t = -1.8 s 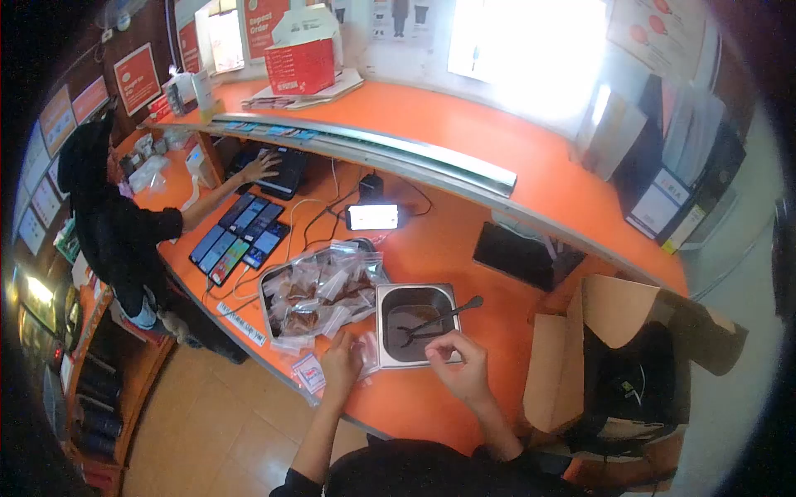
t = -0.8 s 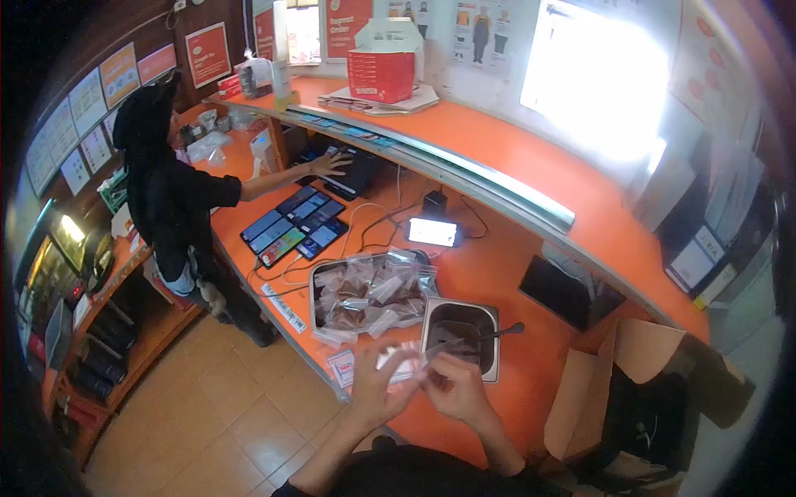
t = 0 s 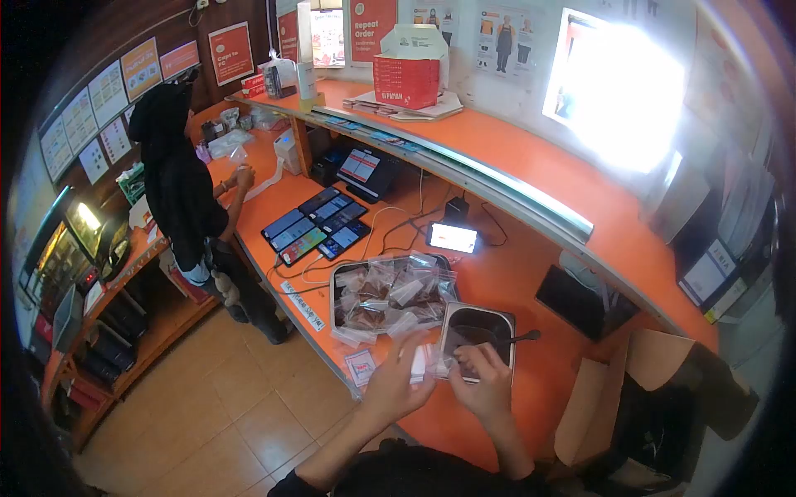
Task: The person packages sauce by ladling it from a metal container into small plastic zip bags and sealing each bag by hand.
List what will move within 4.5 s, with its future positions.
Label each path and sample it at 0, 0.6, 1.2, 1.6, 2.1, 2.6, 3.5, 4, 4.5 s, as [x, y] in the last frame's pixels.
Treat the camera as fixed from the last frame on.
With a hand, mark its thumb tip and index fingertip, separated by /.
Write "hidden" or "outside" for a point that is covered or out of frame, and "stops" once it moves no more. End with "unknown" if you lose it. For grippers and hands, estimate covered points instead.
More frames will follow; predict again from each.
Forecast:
black plastic ladle: [501, 342] [501, 342] [501, 342] [501, 342] [485, 331] [482, 355] [525, 323] [530, 338] [546, 323]
small clear zip bag: [438, 364] [454, 372] [452, 373] [418, 368] [417, 378] [416, 368] [433, 318] [451, 316] [481, 323]
left hand: [431, 370]/[424, 345] [441, 401]/[441, 352] [453, 385]/[452, 356] [430, 380]/[421, 348] [428, 387]/[417, 366] [425, 379]/[413, 351] [443, 328]/[433, 301] [462, 326]/[451, 291] [492, 338]/[484, 295]
right hand: [457, 363]/[461, 361] [479, 368]/[476, 365] [471, 363]/[477, 360] [517, 328]/[526, 325] [500, 307]/[502, 305] [488, 354]/[485, 356] [575, 337]/[560, 335] [575, 350]/[560, 348] [609, 338]/[585, 332]

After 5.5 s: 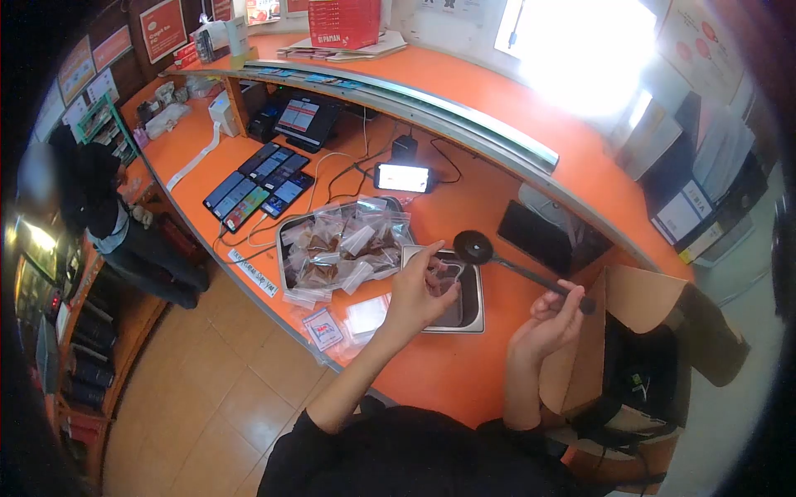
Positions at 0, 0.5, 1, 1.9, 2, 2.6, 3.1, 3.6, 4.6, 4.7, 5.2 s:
black plastic ladle: [519, 270] [454, 280] stops
small clear zip bag: [444, 275] [422, 277] [450, 299] [381, 278] [379, 243] hidden hidden hidden hidden hidden hidden
small clear zip bag: hidden hidden hidden hidden hidden [380, 315] [380, 316] [371, 331] [412, 329] [411, 337] [401, 340]
left hand: [455, 287]/[443, 243] [435, 289]/[426, 259] [439, 295]/[431, 285] [368, 264]/[368, 262] [365, 242]/[365, 236] [375, 310]/[373, 296] [364, 308]/[371, 297] [352, 323]/[360, 323] [415, 347]/[406, 309] [413, 366]/[406, 320] [414, 352]/[403, 318]
right hand: [583, 290]/[563, 283] [507, 289]/[508, 279] [467, 293]/[472, 291] [456, 297]/[462, 295] [471, 288]/[474, 289] [451, 306]/[453, 309] [446, 306]/[447, 307] [389, 332]/[390, 327] [426, 327]/[428, 323] [427, 334]/[425, 332] [432, 320]/[435, 316]

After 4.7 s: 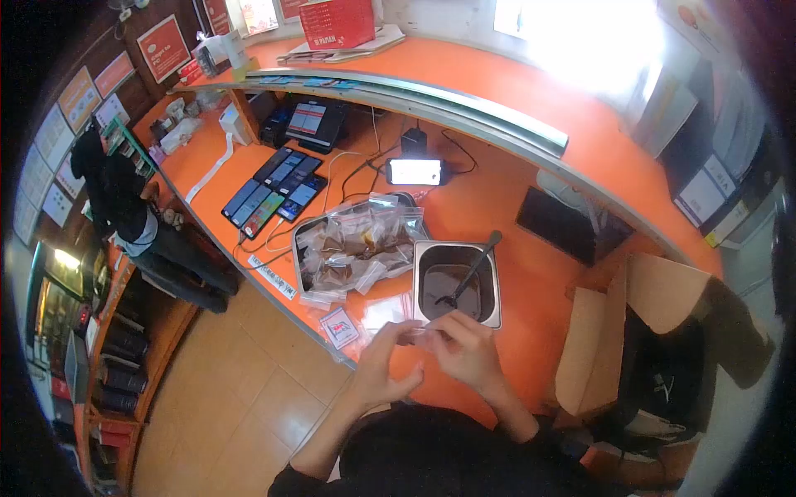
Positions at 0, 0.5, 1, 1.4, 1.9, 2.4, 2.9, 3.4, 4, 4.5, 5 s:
black plastic ladle: [469, 273] [469, 273] [465, 273] [457, 301] [480, 295] [502, 264] [504, 283] [524, 258] [481, 304] [513, 265] [465, 288]
small clear zip bag: [419, 337] [411, 340] [398, 342] [394, 337] [387, 330] [381, 271] [407, 256] [450, 262] [451, 266] [444, 268] [431, 286]
left hand: [422, 366]/[413, 320] [424, 352]/[411, 318] [413, 349]/[397, 322] [410, 343]/[393, 316] [400, 338]/[381, 316] [396, 280]/[372, 255] [426, 265]/[406, 237] [467, 274]/[447, 231] [467, 279]/[449, 235] [459, 281]/[441, 238] [449, 294]/[428, 273]
right hand: [435, 334]/[433, 331] [440, 319]/[444, 315] [465, 254]/[468, 258] [466, 298]/[463, 301] [525, 278]/[511, 285] [561, 263]/[542, 265] [559, 283]/[539, 284] [603, 261]/[573, 260] [563, 328]/[550, 301] [591, 280]/[566, 274] [493, 294]/[514, 266]

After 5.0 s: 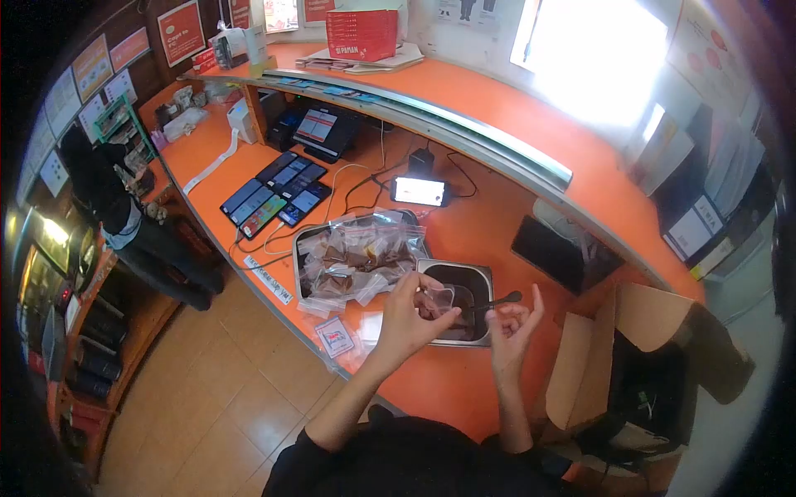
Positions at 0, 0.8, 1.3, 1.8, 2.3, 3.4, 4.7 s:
small clear zip bag: [437, 302] [432, 336] [424, 333] hidden hidden hidden hidden
small clear zip bag: hidden hidden hidden [396, 325] [392, 329] [416, 346] [437, 338]
left hand: [454, 311]/[436, 289] [426, 327]/[425, 329] [409, 314]/[409, 315] [397, 332]/[394, 309] [382, 320]/[380, 312] [417, 352]/[413, 352] [439, 358]/[437, 325]
right hand: [493, 313]/[514, 288] [446, 332]/[451, 329] [447, 333]/[454, 330] [485, 322]/[487, 321] [476, 325]/[476, 324] [418, 350]/[423, 348] [453, 330]/[453, 323]

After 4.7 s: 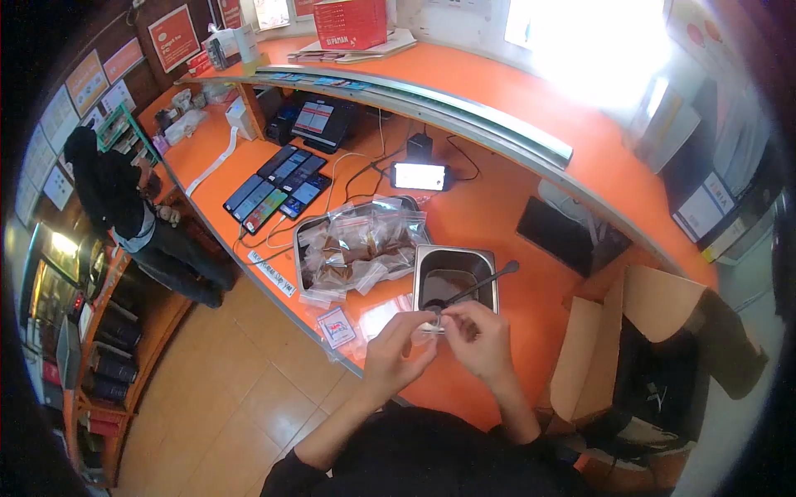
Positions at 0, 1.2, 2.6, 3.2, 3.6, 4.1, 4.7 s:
black plastic ladle: [473, 288] [457, 305] [524, 274] [531, 277] [495, 309] [498, 289] [481, 286]
small clear zip bag: [433, 327] [388, 327] [432, 268] [457, 269] [456, 274] [444, 278] [463, 307]
left hand: [436, 348]/[431, 313] [399, 337]/[392, 335] [445, 283]/[430, 241] [470, 287]/[458, 240] [468, 286]/[458, 245] [458, 291]/[446, 254] [454, 302]/[450, 291]
right hand: [449, 318]/[449, 311] [464, 298]/[459, 301] [575, 281]/[553, 278] [582, 296]/[559, 280] [509, 328]/[512, 311] [531, 282]/[518, 275] [479, 302]/[484, 296]

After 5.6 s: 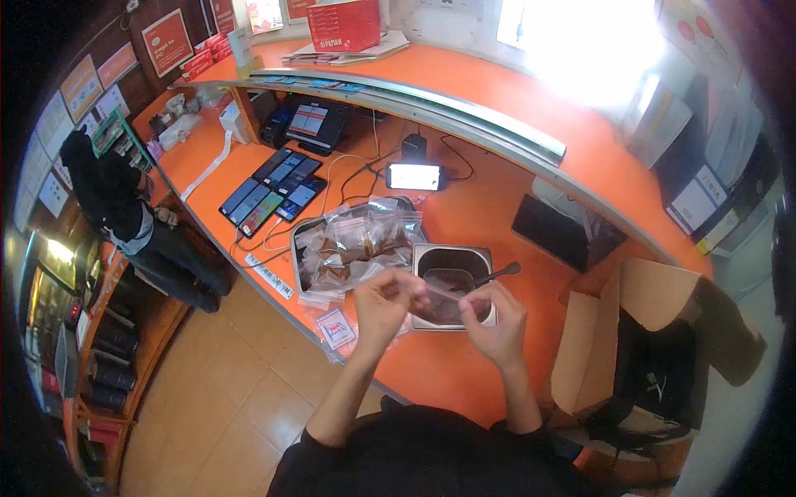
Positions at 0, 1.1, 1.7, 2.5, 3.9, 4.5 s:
black plastic ladle: [483, 280] [483, 280] [483, 280] [483, 280] [462, 286] [474, 301]
small clear zip bag: hidden [388, 319] [404, 326] [431, 318] [395, 326] [396, 324]
left hand: [416, 283]/[417, 283] [375, 308]/[376, 305] [399, 316]/[394, 305] [419, 329]/[411, 299] [412, 334]/[395, 309] [412, 334]/[391, 307]
right hand: [467, 303]/[471, 300] [459, 310]/[461, 305] [419, 340]/[421, 335] [446, 316]/[451, 309] [464, 276]/[462, 277] [510, 282]/[491, 290]

